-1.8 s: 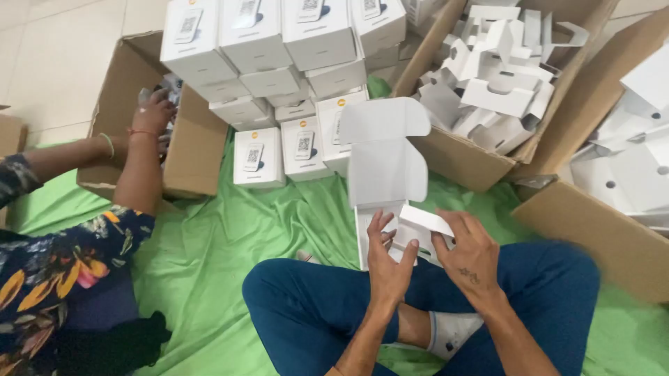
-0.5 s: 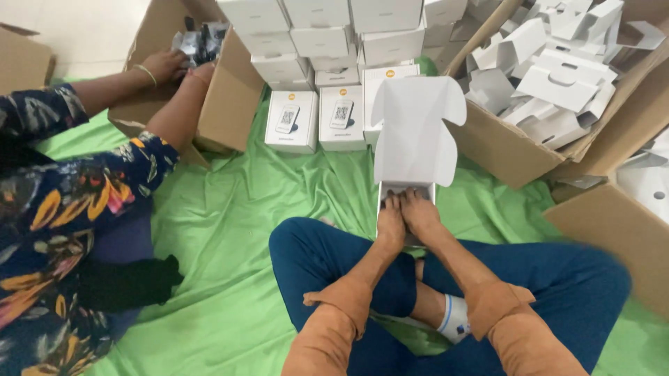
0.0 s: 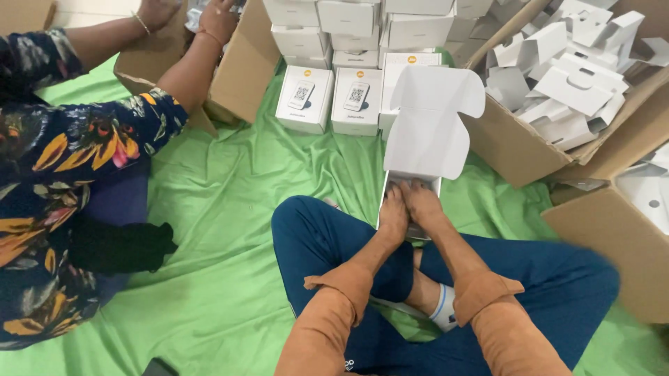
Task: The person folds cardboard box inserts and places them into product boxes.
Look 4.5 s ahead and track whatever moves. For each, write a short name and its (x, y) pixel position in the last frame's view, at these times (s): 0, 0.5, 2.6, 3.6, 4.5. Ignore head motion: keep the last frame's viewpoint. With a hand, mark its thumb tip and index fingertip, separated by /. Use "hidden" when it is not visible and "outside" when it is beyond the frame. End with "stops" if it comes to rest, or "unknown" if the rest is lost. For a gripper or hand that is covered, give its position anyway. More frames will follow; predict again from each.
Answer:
white product box with QR picture: (411, 196) (413, 197) (459, 193) (440, 192) (466, 183)
left hand: (404, 206)/(399, 184) (403, 207)/(408, 174) (504, 222)/(509, 209) (423, 205)/(419, 160) (433, 183)/(437, 154)
right hand: (408, 200)/(404, 186) (411, 201)/(411, 195) outside (454, 229)/(447, 191) (473, 215)/(485, 178)

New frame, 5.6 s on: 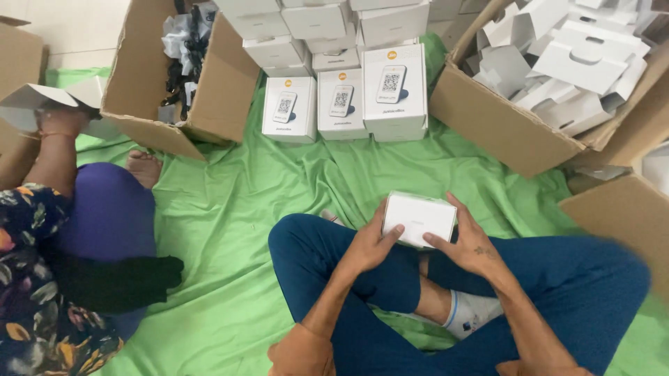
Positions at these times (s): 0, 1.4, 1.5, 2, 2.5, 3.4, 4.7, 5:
white product box with QR picture: (419, 220) (327, 73) stops
white product box with QR picture: (393, 86) (390, 73) (391, 68) (383, 71) stops
left hand: (398, 225)/(385, 196) (298, 124)/(255, 94) (297, 122)/(255, 95) (323, 123)/(295, 95) (333, 148)/(322, 140) (402, 208)/(397, 198) stops
right hand: (427, 236)/(454, 189) (392, 124)/(417, 101) (395, 119)/(412, 103) (393, 116)/(407, 101) (429, 186)/(442, 160) (432, 209)/(441, 199) (429, 203)/(436, 201) (430, 202)/(436, 200)

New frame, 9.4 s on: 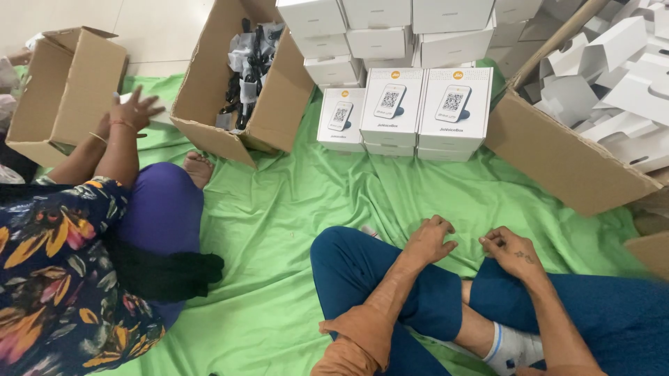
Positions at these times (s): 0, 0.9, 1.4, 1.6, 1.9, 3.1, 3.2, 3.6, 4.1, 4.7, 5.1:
white product box with QR picture: (157, 113) (273, 173) (290, 163) (372, 191) (471, 239) (482, 264) (488, 266) (484, 265) stops
white cardboard insert with round hole: hidden hidden hidden hidden hidden (479, 263) (479, 263) (482, 268) (517, 308) outside outside
left hand: (455, 245)/(452, 231) (315, 186)/(309, 176) (282, 180)/(277, 177) (362, 217)/(339, 201) (452, 255)/(437, 245) (477, 247)/(482, 225) (469, 261)/(471, 231) (460, 260)/(459, 234) (479, 315)/(463, 256) outside outside
right hand: (482, 240)/(489, 240) (379, 212)/(385, 199) (328, 187)/(339, 162) (416, 215)/(431, 185) (505, 233)/(506, 211) (503, 260)/(520, 233) (505, 270)/(528, 239) (500, 269)/(518, 250) (551, 309)/(573, 294) outside outside

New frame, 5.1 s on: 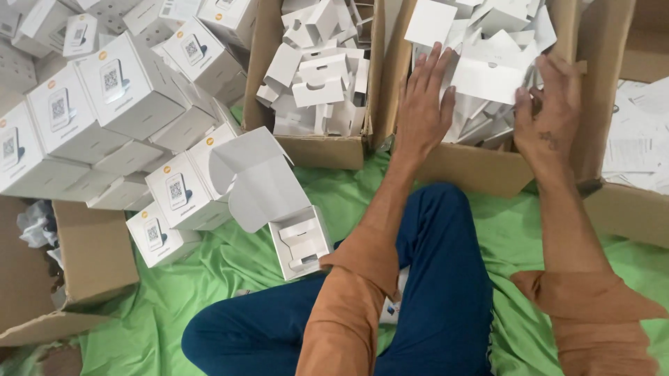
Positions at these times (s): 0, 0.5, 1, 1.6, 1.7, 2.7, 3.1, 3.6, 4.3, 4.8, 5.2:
white product box with QR picture: (302, 244) (295, 249) (264, 235) (315, 226) (312, 241) (299, 242) stops
white cardboard insert with round hole: (491, 71) hidden hidden hidden hidden hidden hidden hidden hidden (473, 54) (473, 54)
white slotted cardboard insert: (301, 241) hidden hidden (309, 227) (307, 240) (304, 152) (303, 94) stops
white paper leaflet with QR code: hidden hidden hidden hidden hidden (284, 240) (297, 237) (307, 234) (349, 245) (601, 175) (628, 132)
left hand: (451, 93)/(447, 56) (293, 251)/(294, 246) (284, 244)/(253, 237) (323, 250)/(318, 240) (321, 261)/(313, 250) (286, 107)/(277, 94) (311, 248)/(307, 240) (319, 254)/(321, 255) (336, 263)/(325, 256) (591, 185)/(588, 132) (515, 153)/(499, 122)
right hand: (526, 95)/(545, 61) (329, 251)/(319, 231) (291, 252)/(284, 231) (328, 223)/(317, 205) (321, 229)/(313, 221) unknown

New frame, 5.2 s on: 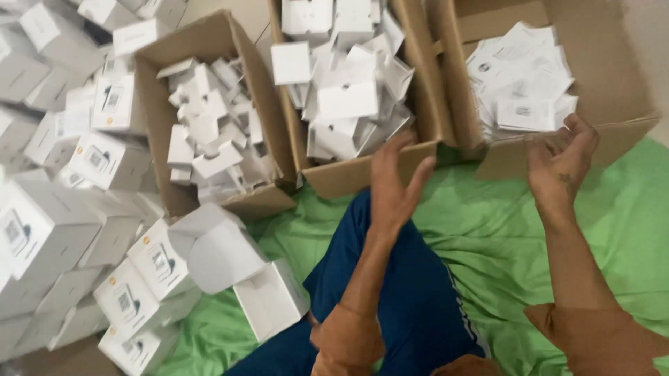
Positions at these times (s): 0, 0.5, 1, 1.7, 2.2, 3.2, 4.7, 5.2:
white product box with QR picture: (271, 301) (282, 282) (285, 278) (274, 277) (273, 284) (279, 281) (84, 328) (105, 314)
white product box with QR picture: (162, 262) (162, 262) (162, 262) (162, 262) (162, 262) (162, 262) (152, 248) (149, 243)
left hand: (429, 164)/(407, 139) (222, 273)/(233, 260) (272, 293)/(263, 267) (246, 297)/(246, 284) (238, 305)/(244, 285) (239, 298)/(251, 281) (93, 341)/(81, 346) (101, 330)/(80, 331)
right hand: (528, 142)/(565, 123) (281, 215)/(282, 215) (310, 270)/(287, 262) (298, 268)/(280, 249) (295, 270)/(276, 246) (305, 271)/(291, 252) (201, 265)/(161, 249) (164, 300)/(121, 299)

